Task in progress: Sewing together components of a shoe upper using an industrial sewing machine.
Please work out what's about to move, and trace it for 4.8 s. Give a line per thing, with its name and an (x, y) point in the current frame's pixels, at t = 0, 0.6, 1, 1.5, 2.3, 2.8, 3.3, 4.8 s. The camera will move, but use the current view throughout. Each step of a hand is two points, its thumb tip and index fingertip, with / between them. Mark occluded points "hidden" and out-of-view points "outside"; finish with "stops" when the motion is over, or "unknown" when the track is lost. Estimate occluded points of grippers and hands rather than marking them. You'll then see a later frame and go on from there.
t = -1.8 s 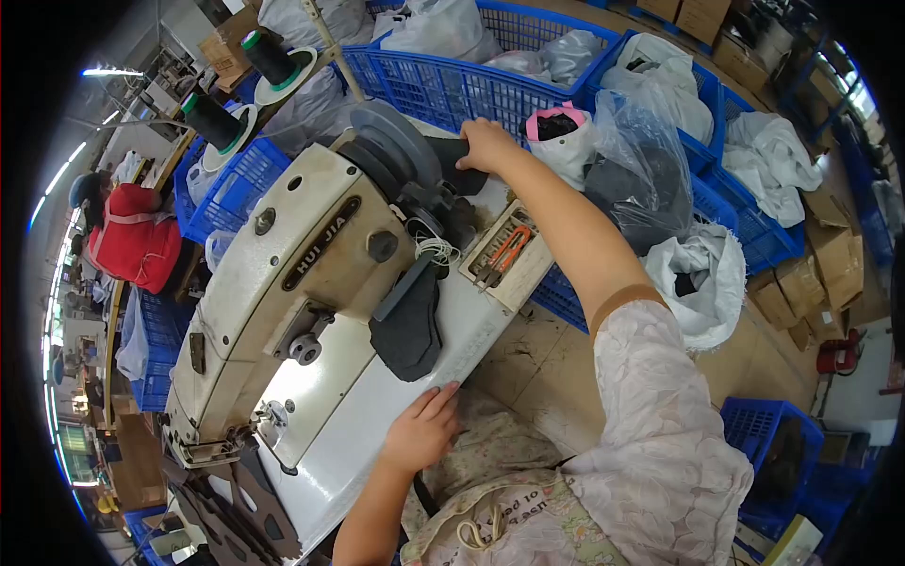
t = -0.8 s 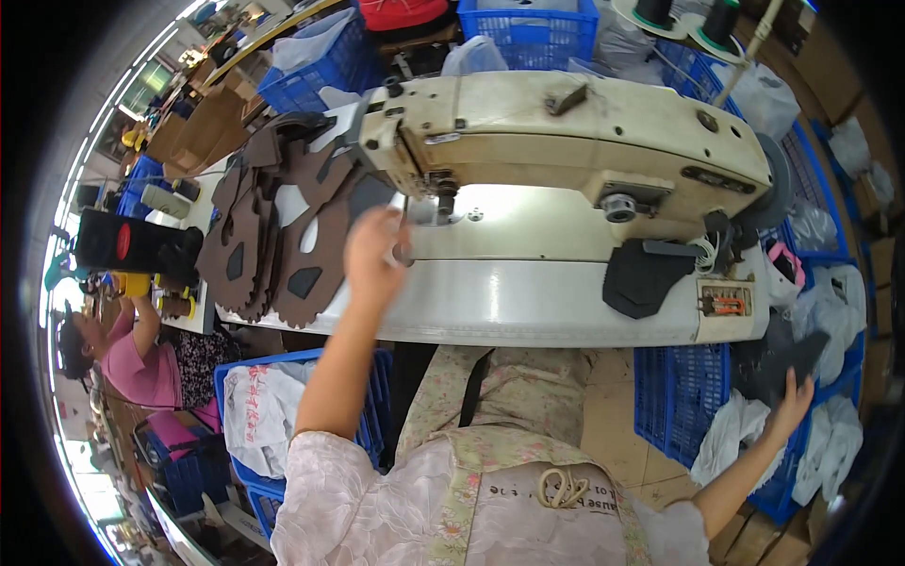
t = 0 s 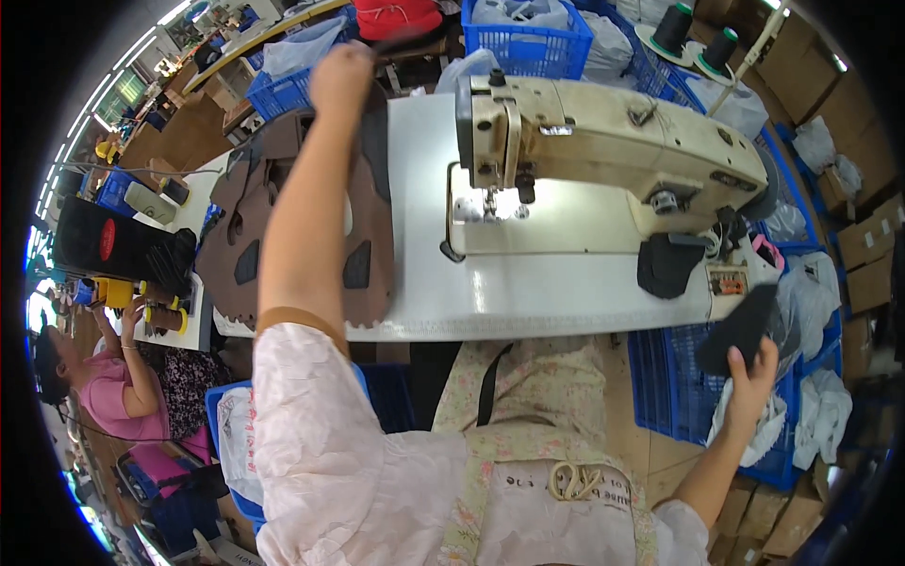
black fabric panel: (738, 331) (400, 299) (559, 298) (595, 286) (530, 256) (529, 258) (541, 258) (512, 248)
brown and black shoe upper: (361, 219) (365, 376) (553, 386) (546, 352) (519, 349) (518, 353) (523, 354) (511, 337)
left hand: (361, 47)/(362, 56) (171, 262)/(227, 266) (465, 295)/(462, 273) (487, 281)/(476, 248) (496, 254)/(460, 217) (486, 257)/(463, 224) (491, 283)/(477, 254) unknown
right hand: (734, 353)/(755, 335) (415, 375)/(411, 323) (586, 343)/(585, 330) (600, 321)/(603, 312) (530, 280)/(535, 272) (527, 281)/(531, 274) (537, 281)/(541, 275) (514, 287)/(517, 255)

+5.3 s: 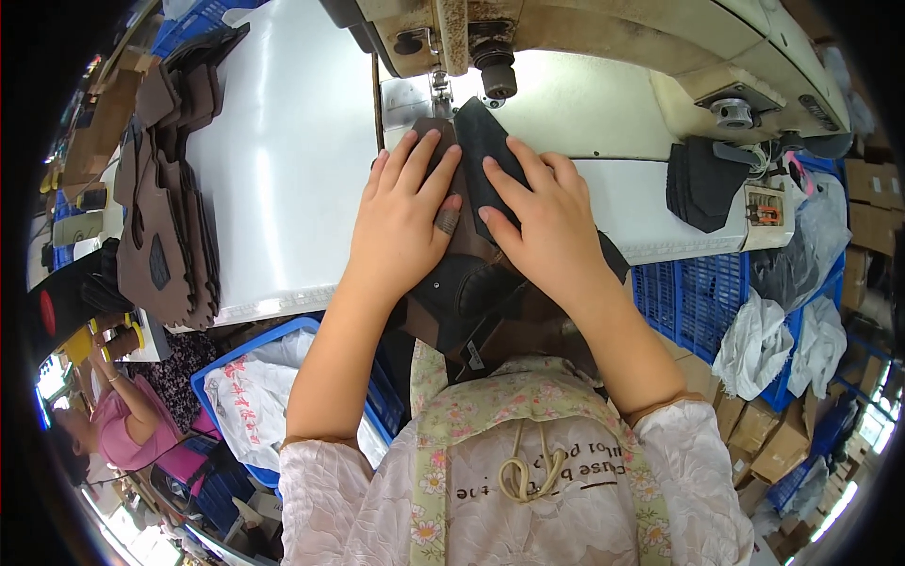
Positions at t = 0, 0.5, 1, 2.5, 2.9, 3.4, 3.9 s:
black fabric panel: (482, 144) (477, 131) (474, 124) (474, 119) (476, 117) (478, 122) (478, 135)
brown and black shoe upper: (484, 290) (482, 279) (481, 273) (474, 262) (477, 260) (478, 262) (474, 267)
left hand: (451, 196)/(455, 147) (442, 177)/(449, 131) (438, 169)/(444, 123) (441, 162)/(443, 118) unknown
right hand: (491, 213)/(492, 166) (486, 195)/(481, 153) (481, 186)/(474, 143) (480, 179)/(473, 138) (480, 179)/(473, 137) (477, 179)/(471, 139) (471, 223)/(480, 178)

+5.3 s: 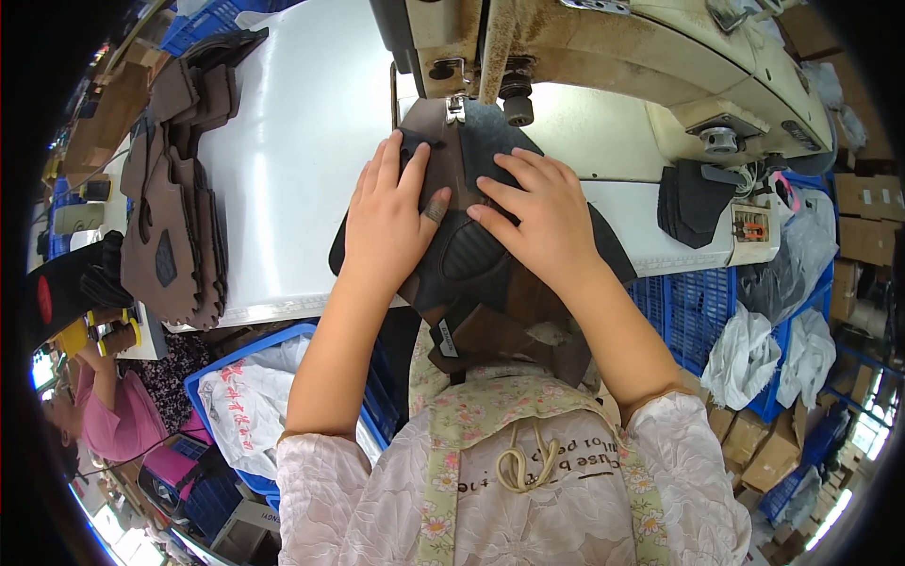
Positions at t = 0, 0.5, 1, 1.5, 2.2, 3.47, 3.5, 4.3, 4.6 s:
black fabric panel: (488, 141) (488, 134) (486, 129) (484, 116) (480, 105) (471, 103) (476, 102) (529, 84) (529, 89)
brown and black shoe upper: (481, 262) (482, 258) (482, 254) (485, 230) (479, 211) (445, 217) (438, 214) (389, 202) (382, 196)
left hand: (441, 191)/(422, 146) (436, 172)/(415, 133) (434, 165)/(416, 127) (433, 142)/(415, 104) (431, 119)/(415, 87) (356, 156)/(351, 130) (348, 150)/(348, 124) (506, 209)/(461, 149) (482, 186)/(456, 145)
right hand: (478, 213)/(489, 184) (482, 198)/(485, 174) (481, 190)/(482, 170) (478, 166)/(482, 144) (471, 140)/(482, 129) (484, 151)/(481, 122) (479, 155)/(476, 127) (496, 134)/(475, 129) (488, 138)/(467, 129)

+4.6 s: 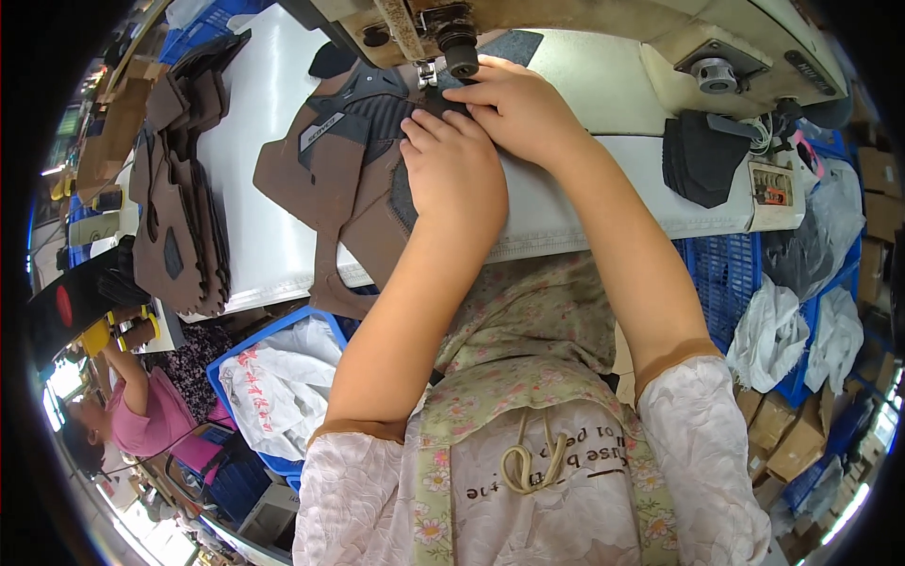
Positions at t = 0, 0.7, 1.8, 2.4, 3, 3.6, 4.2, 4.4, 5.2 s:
black fabric panel: (509, 50) (512, 49) (511, 49) (510, 41) (512, 38) hidden hidden hidden (547, 85)
brown and black shoe upper: (368, 173) (345, 164) (342, 165) (341, 160) (348, 154) (347, 154) (353, 163) (353, 161) (300, 115)
left hand: (470, 154)/(439, 115) (435, 168)/(448, 132) (442, 165)/(449, 134) (455, 143)/(452, 132) (451, 138)/(452, 115) (452, 138)/(452, 113) (454, 154)/(454, 118) (437, 234)/(440, 160) (234, 191)/(261, 156)
right hand: (471, 104)/(450, 98) (470, 106)/(450, 97) (473, 105)/(452, 90) (476, 84)/(443, 69) (478, 79)/(469, 75) (478, 81)/(469, 76) (479, 81)/(474, 76) (482, 83)/(479, 79) (453, 108)/(455, 88)

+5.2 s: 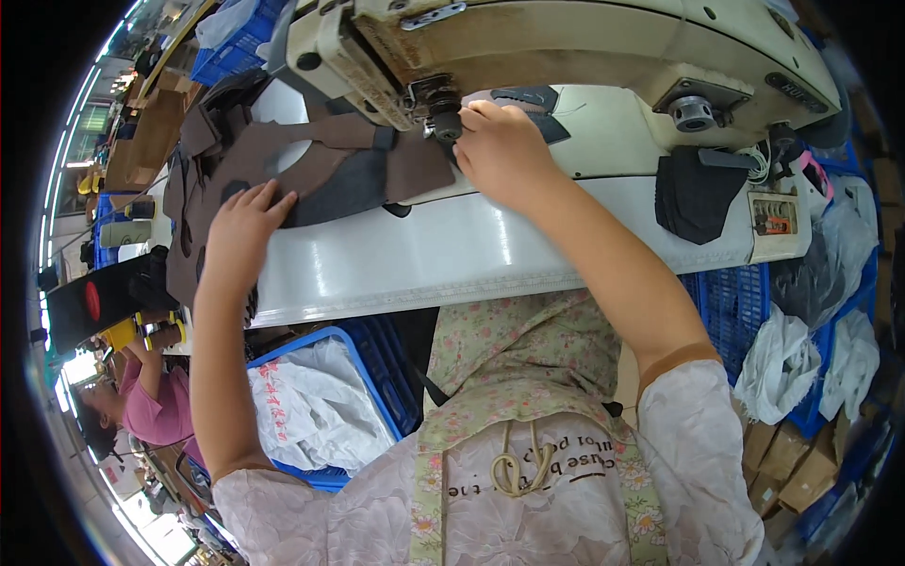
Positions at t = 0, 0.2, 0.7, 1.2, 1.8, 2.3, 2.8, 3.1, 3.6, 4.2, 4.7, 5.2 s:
black fabric panel: (546, 129) (462, 156) (467, 162) (461, 176) (470, 161) (470, 166) (470, 168) (472, 165) (469, 161) (470, 151) (464, 148) (462, 143)
brown and black shoe upper: (322, 158) (318, 159) (312, 167) (313, 163) (316, 162) (316, 161) (315, 161) (311, 159) (311, 158) (309, 150) (310, 142) (312, 132)
left hand: (264, 222)/(288, 191) (374, 231)/(391, 157) (395, 186)/(425, 144) (393, 188)/(427, 151) (403, 180)/(429, 149) (405, 182)/(429, 150) (404, 192)/(433, 155) (407, 194)/(436, 155) (398, 188)/(428, 161) (382, 178)/(419, 157) (380, 171)/(417, 149) (390, 168)/(419, 151)
right hand: (459, 153)/(462, 135) (462, 171)/(465, 138) (494, 168)/(474, 145) (490, 170)/(460, 145) (493, 162)/(463, 142) (496, 165)/(469, 144) (502, 169)/(473, 148) (503, 168)/(479, 149) (507, 157)/(464, 142) (501, 183)/(482, 172) (486, 176)/(482, 168) (480, 169)/(483, 163)

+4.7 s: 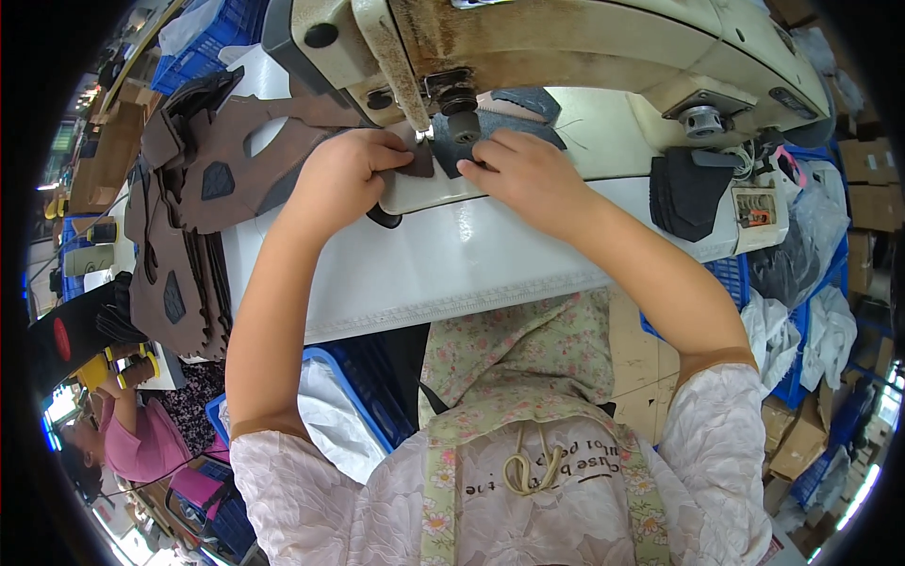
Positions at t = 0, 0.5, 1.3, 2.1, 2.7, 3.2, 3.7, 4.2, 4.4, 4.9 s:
black fabric panel: (455, 150) (453, 146) (504, 122) (506, 116) (509, 109) stops
brown and black shoe upper: (286, 147) (289, 136) (287, 126) (289, 125) (287, 116) stops
left hand: (364, 177)/(404, 152) (374, 173)/(405, 155) (371, 157)/(396, 137) (372, 161)/(404, 139) (389, 136)/(400, 127) (391, 134)/(397, 130) (388, 138)/(397, 130) (391, 136)/(399, 130) (378, 143)/(400, 126) (391, 136)/(397, 130)
right hand: (480, 180)/(475, 171) (473, 172)/(476, 166) (472, 177)/(470, 166) (471, 170)/(469, 163) (464, 148)/(459, 142) (439, 143)/(454, 132) (437, 142)/(448, 129) (464, 148)/(459, 144) stops

